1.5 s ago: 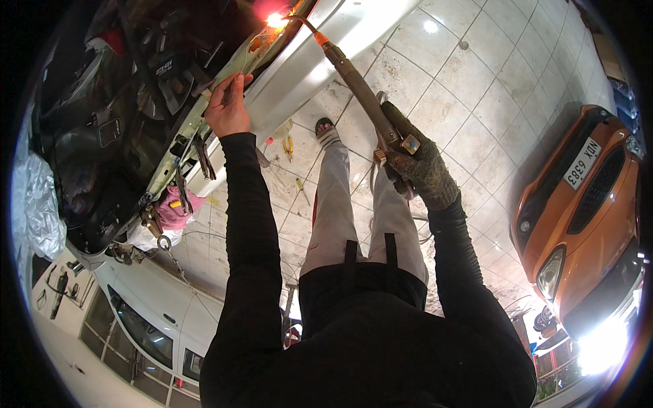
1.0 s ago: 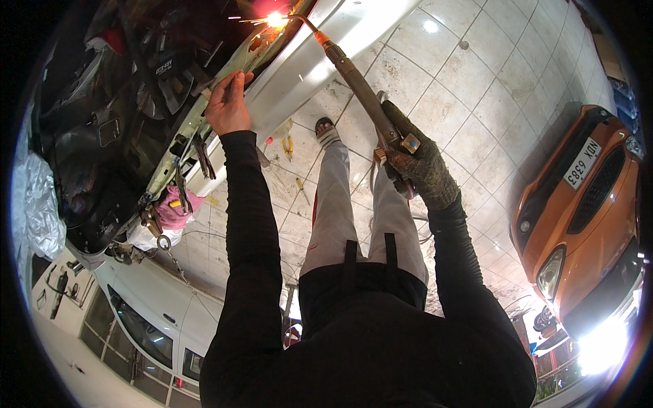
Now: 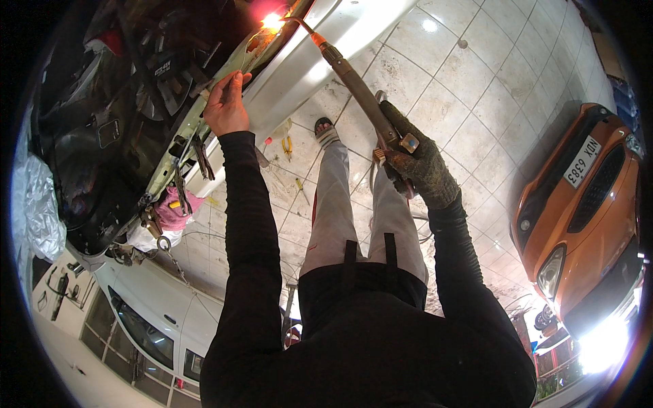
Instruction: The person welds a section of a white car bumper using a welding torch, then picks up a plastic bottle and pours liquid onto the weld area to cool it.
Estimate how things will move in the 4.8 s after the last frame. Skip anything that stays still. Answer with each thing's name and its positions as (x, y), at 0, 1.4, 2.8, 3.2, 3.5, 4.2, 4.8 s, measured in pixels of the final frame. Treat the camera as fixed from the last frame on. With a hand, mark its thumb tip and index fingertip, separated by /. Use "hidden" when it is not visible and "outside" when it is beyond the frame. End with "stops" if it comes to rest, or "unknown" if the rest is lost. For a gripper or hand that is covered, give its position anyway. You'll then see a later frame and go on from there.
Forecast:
right hand: (388, 156)/(386, 112) (402, 150)/(402, 108) (397, 146)/(394, 102) stops

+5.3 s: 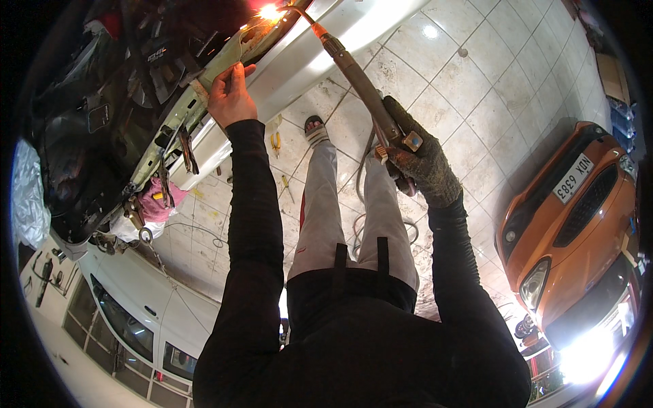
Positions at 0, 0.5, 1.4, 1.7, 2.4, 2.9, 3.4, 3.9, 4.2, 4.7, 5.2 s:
gas welding torch: (363, 87) (364, 87) (371, 87) (387, 80) (363, 85) stops
thin metal filler wire: (241, 44) (240, 44) (246, 49) (250, 51) stops
left hand: (237, 65)/(239, 65) (238, 65)/(239, 64) (241, 68)/(242, 67) (249, 71)/(251, 71) (255, 68)/(255, 69) stops
right hand: (390, 155)/(389, 111) (390, 153)/(389, 109) (396, 157)/(396, 115) (409, 159)/(414, 110) (391, 155)/(392, 106) (387, 155)/(389, 108) (385, 154)/(389, 109) (385, 157)/(388, 108) (387, 157)/(388, 111) stops

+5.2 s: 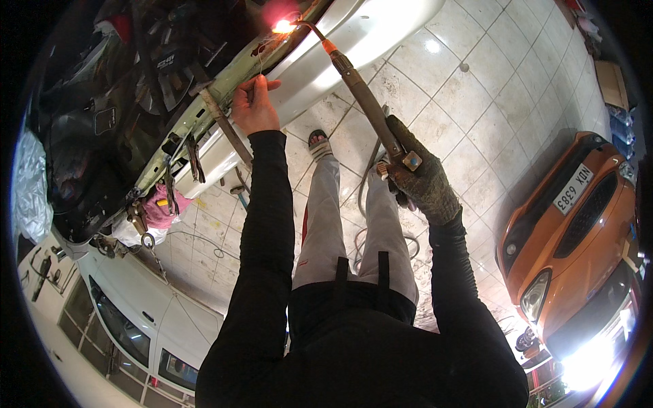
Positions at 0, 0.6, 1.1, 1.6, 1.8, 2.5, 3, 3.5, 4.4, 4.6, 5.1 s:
gas welding torch: (366, 100) (366, 100) (366, 100) (366, 101) (366, 101) (366, 101) (366, 100) (366, 100) (382, 154) (385, 212) (433, 174)
thin metal filler wire: (260, 59) (260, 59) (260, 58) (260, 59) (260, 58) (259, 59) (259, 60) (258, 59) (272, 202) (278, 239) hidden
left hand: (260, 78)/(261, 79) (261, 76)/(262, 78) (260, 76)/(261, 78) (260, 75)/(260, 77) (260, 75)/(261, 77) (258, 75)/(260, 77) (258, 75)/(259, 77) (258, 76)/(258, 77) (271, 221)/(272, 215) (273, 258)/(273, 252) (334, 299)/(331, 299)
right hand: (394, 170)/(393, 123) (393, 169)/(394, 123) (391, 170)/(391, 125) (391, 170)/(392, 125) (390, 171)/(391, 126) (389, 170)/(392, 125) (388, 170)/(392, 123) (390, 170)/(391, 124) (421, 240)/(411, 186) (431, 287)/(415, 226) (486, 257)/(454, 190)

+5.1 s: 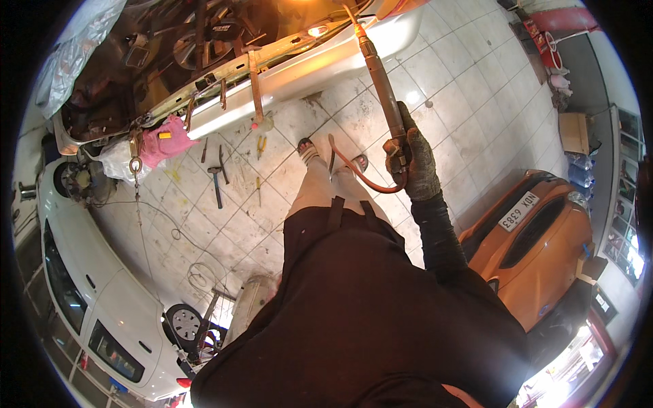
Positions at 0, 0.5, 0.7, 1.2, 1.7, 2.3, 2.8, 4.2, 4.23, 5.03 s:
gas welding torch: (384, 90) (367, 90) (351, 87) (406, 96) (435, 95) (412, 102) (387, 122) (407, 84) (407, 84) (402, 96)
thin metal filler wire: hidden hidden hidden (272, 209) (289, 200) (284, 217) (255, 213) hidden hidden hidden
left hand: (286, 273)/(283, 274) (270, 237)/(266, 240) (247, 221)/(247, 221) (279, 219)/(276, 214) (292, 210)/(290, 206) (288, 227)/(287, 223) (257, 223)/(257, 220) (297, 229)/(297, 228) (297, 228)/(297, 228) (207, 252)/(210, 251)
right hand: (413, 130)/(396, 112) (389, 142)/(382, 113) (364, 148)/(370, 112) (432, 147)/(424, 112) (467, 140)/(448, 114) (447, 135)/(422, 113) (412, 165)/(401, 135) (443, 110)/(419, 94) (443, 109)/(419, 93) (431, 128)/(415, 107)

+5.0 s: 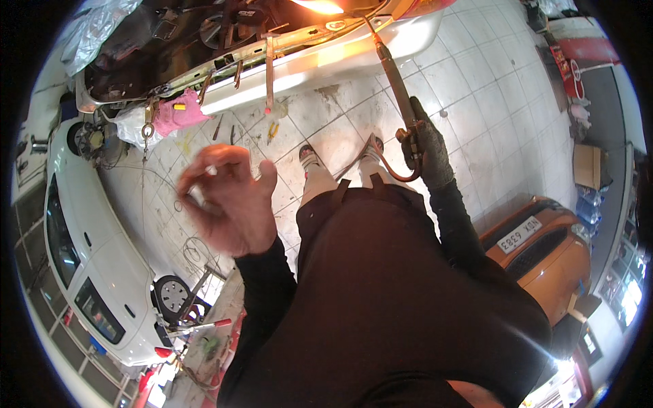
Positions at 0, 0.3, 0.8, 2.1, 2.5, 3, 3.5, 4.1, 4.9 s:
gas welding torch: (398, 90) (363, 101) (310, 129) (382, 102) (356, 116) (334, 122) (330, 101) (334, 91) (376, 83)
thin metal filler wire: hidden hidden hidden hidden (309, 154) hidden hidden hidden (314, 106)
left hand: (179, 199)/(181, 196) (60, 318)/(56, 323) unknown
right hand: (423, 122)/(412, 103) (383, 140)/(381, 119) (328, 172)/(331, 148) (393, 154)/(391, 124) (378, 153)/(373, 127) (364, 172)/(356, 138) (357, 145)/(349, 123) (343, 152)/(355, 122) (400, 131)/(397, 110)

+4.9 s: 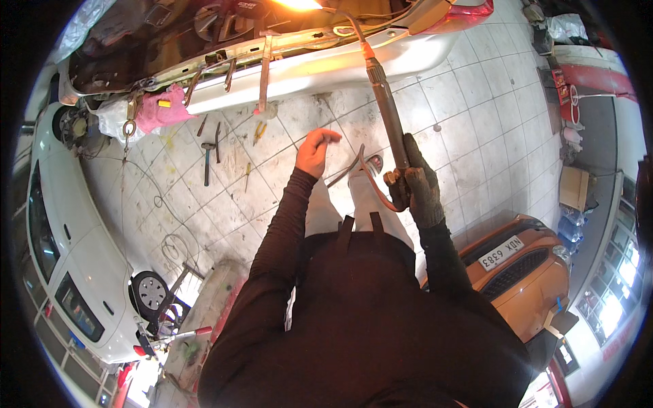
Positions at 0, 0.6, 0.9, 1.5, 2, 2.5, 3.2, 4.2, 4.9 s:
gas welding torch: (387, 109) (367, 99) (369, 92) (371, 88) (369, 86) stops
thin metal filler wire: (311, 120) (310, 69) stops
left hand: (324, 140)/(335, 137) (350, 96)/(330, 74) (363, 91)/(332, 64) (364, 91)/(336, 67) (359, 89)/(335, 68) stops
right hand: (408, 170)/(404, 140) (391, 134)/(379, 116) (396, 121)/(383, 106) (392, 114)/(386, 104) (390, 113)/(383, 102) stops

